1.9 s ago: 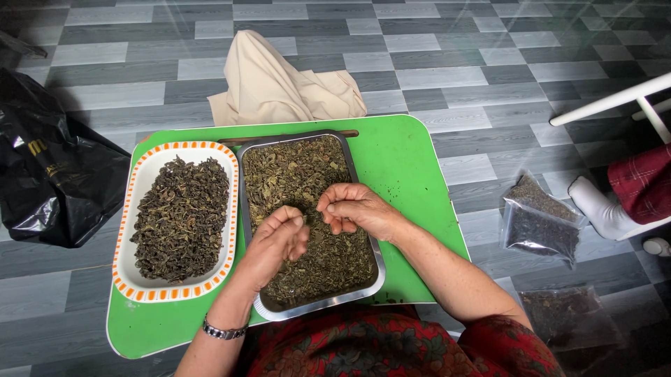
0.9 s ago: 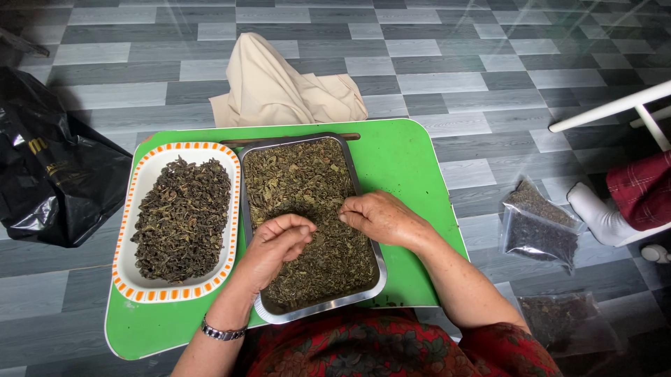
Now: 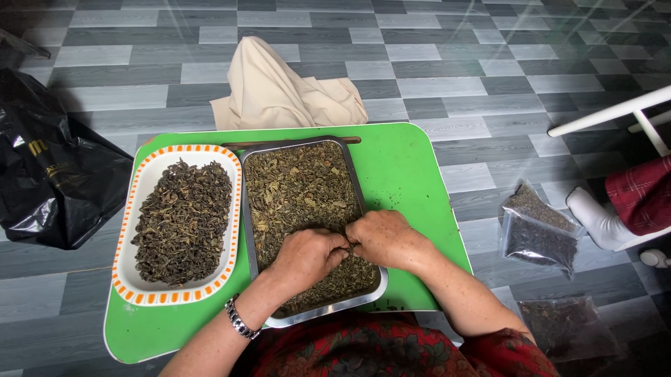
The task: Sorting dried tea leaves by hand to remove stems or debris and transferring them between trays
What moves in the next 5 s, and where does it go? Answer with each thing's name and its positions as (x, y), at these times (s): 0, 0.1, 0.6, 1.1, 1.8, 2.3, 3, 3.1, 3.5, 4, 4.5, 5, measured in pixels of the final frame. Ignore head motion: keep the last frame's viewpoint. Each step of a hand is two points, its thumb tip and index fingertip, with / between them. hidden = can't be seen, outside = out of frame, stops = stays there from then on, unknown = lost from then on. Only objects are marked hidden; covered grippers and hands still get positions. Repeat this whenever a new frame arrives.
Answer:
left hand: (341, 252)/(345, 248) (341, 253)/(342, 253) (343, 253)/(345, 249) (335, 245)/(337, 250) (298, 212)/(301, 208) (295, 211)/(297, 207) (296, 212)/(298, 208) (295, 211)/(297, 208) (298, 213)/(300, 210) (297, 212)/(300, 208) (301, 209)/(303, 205) (299, 208)/(300, 202)
right hand: (355, 252)/(354, 247) (355, 249)/(354, 247) (344, 219)/(345, 226) (347, 224)/(344, 224) (330, 224)/(324, 222) (321, 242)/(321, 240) (321, 236)/(314, 232) (321, 239)/(321, 240) (335, 212)/(336, 209) (351, 205)/(359, 192) (363, 220)/(372, 214) (355, 205)/(373, 188)

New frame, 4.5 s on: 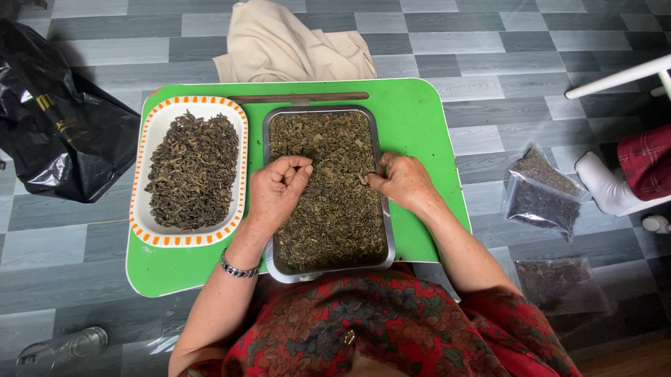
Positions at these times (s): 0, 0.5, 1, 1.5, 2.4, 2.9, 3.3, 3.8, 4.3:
white dish with orange-striped rim: (191, 171) (191, 171) (191, 171) (195, 170) (201, 185) stops
left hand: (309, 168)/(311, 164) (307, 167)/(309, 161) (114, 137)/(104, 140) (153, 157)/(152, 156) (250, 163)/(251, 165) (269, 242)/(288, 252) (274, 239)/(290, 250) (276, 239)/(292, 250) (279, 238)/(293, 249)
right hand: (370, 181)/(379, 175) (362, 165)/(381, 149) (324, 179)/(322, 160) (332, 181)/(336, 183) (329, 167)/(325, 167) (284, 205)/(276, 198) (312, 183)/(299, 178) (294, 228)/(283, 223) (327, 199)/(311, 190)

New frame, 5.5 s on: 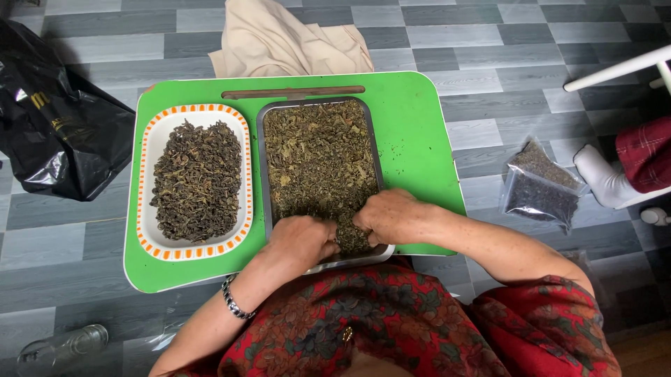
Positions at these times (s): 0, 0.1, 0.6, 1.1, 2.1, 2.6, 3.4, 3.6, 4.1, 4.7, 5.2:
left hand: (329, 248)/(330, 242) (327, 234)/(327, 234) (347, 252)/(352, 253) (310, 196)/(311, 191) (307, 179)/(311, 175) (307, 179)/(312, 175) (307, 212)/(301, 207) (303, 210)/(301, 207) (297, 195)/(300, 202) (280, 198)/(292, 191) (325, 210)/(328, 198)
right hand: (367, 240)/(372, 237) (365, 234)/(367, 230) (367, 254)/(362, 255) (339, 178)/(328, 179) (328, 189)/(321, 190) (349, 163)/(343, 169) (329, 188)/(327, 188) (325, 189)/(318, 191) (322, 187)/(321, 193) (341, 167)/(339, 166) (340, 165)/(333, 169)

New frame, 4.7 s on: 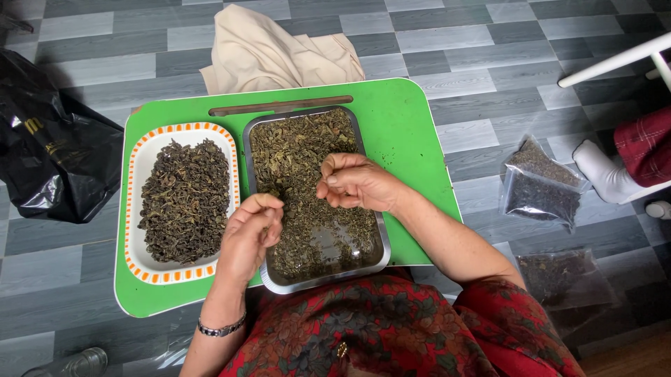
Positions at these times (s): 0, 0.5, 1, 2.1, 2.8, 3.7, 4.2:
left hand: (269, 214)/(280, 207) (316, 223)/(319, 211) (301, 210)/(303, 200) (306, 198)/(306, 196) (289, 196)/(292, 198) (300, 206)/(305, 205) (307, 216)/(308, 214)
right hand: (329, 180)/(326, 178) (328, 178)/(321, 182) (327, 189)/(323, 189) (339, 168)/(335, 170) (322, 201)/(321, 207) (325, 194)/(321, 197) (324, 202)/(321, 207)

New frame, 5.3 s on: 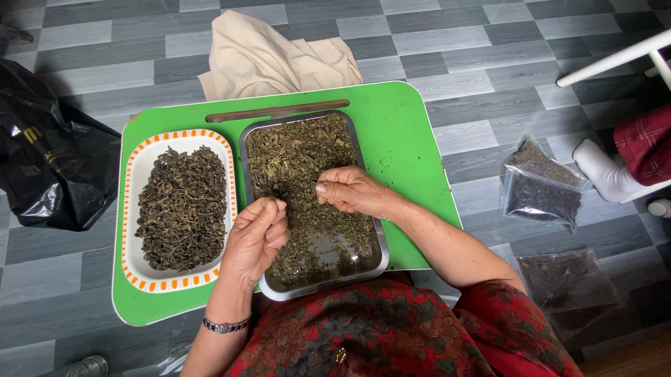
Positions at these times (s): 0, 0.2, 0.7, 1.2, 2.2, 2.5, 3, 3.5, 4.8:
left hand: (273, 204)/(282, 206) (275, 203)/(281, 209) (281, 206)/(289, 215) (292, 212)/(304, 218) (118, 231)/(140, 207) (89, 248)/(112, 201) (186, 218)/(165, 192) (323, 207)/(327, 191) (299, 203)/(306, 196)
right hand: (320, 187)/(318, 199) (321, 188)/(320, 201) (325, 178)/(322, 190) (338, 167)/(328, 184) (259, 140)/(239, 153) (153, 170)/(132, 195) (300, 140)/(272, 165) (339, 159)/(336, 164) (327, 198)/(323, 200)

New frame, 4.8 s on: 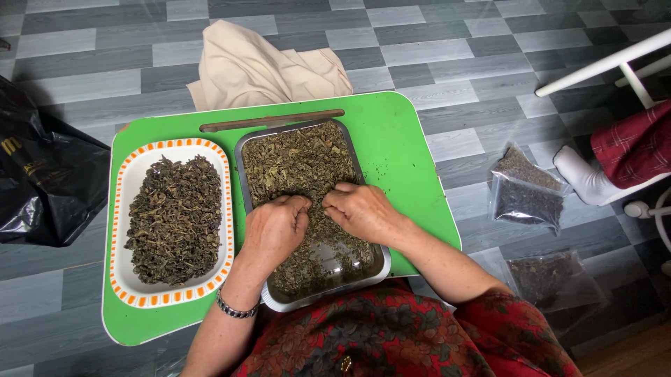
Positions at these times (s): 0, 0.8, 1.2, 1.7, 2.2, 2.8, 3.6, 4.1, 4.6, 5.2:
left hand: (301, 214)/(308, 206) (306, 207)/(309, 200) (310, 211)/(315, 205) (312, 211)/(317, 206) (315, 220)/(307, 223) (326, 227)/(329, 229) (333, 234)/(333, 241) (304, 198)/(305, 202) (302, 210)/(317, 206) (310, 226)/(323, 224)
right hand: (329, 208)/(325, 210) (328, 202)/(325, 202) (333, 204)/(329, 207) (333, 200)/(329, 206) (344, 188)/(340, 187) (338, 196)/(326, 198) (346, 187)/(339, 186) (344, 205)/(341, 207) (346, 227)/(343, 228) (343, 209)/(339, 207)

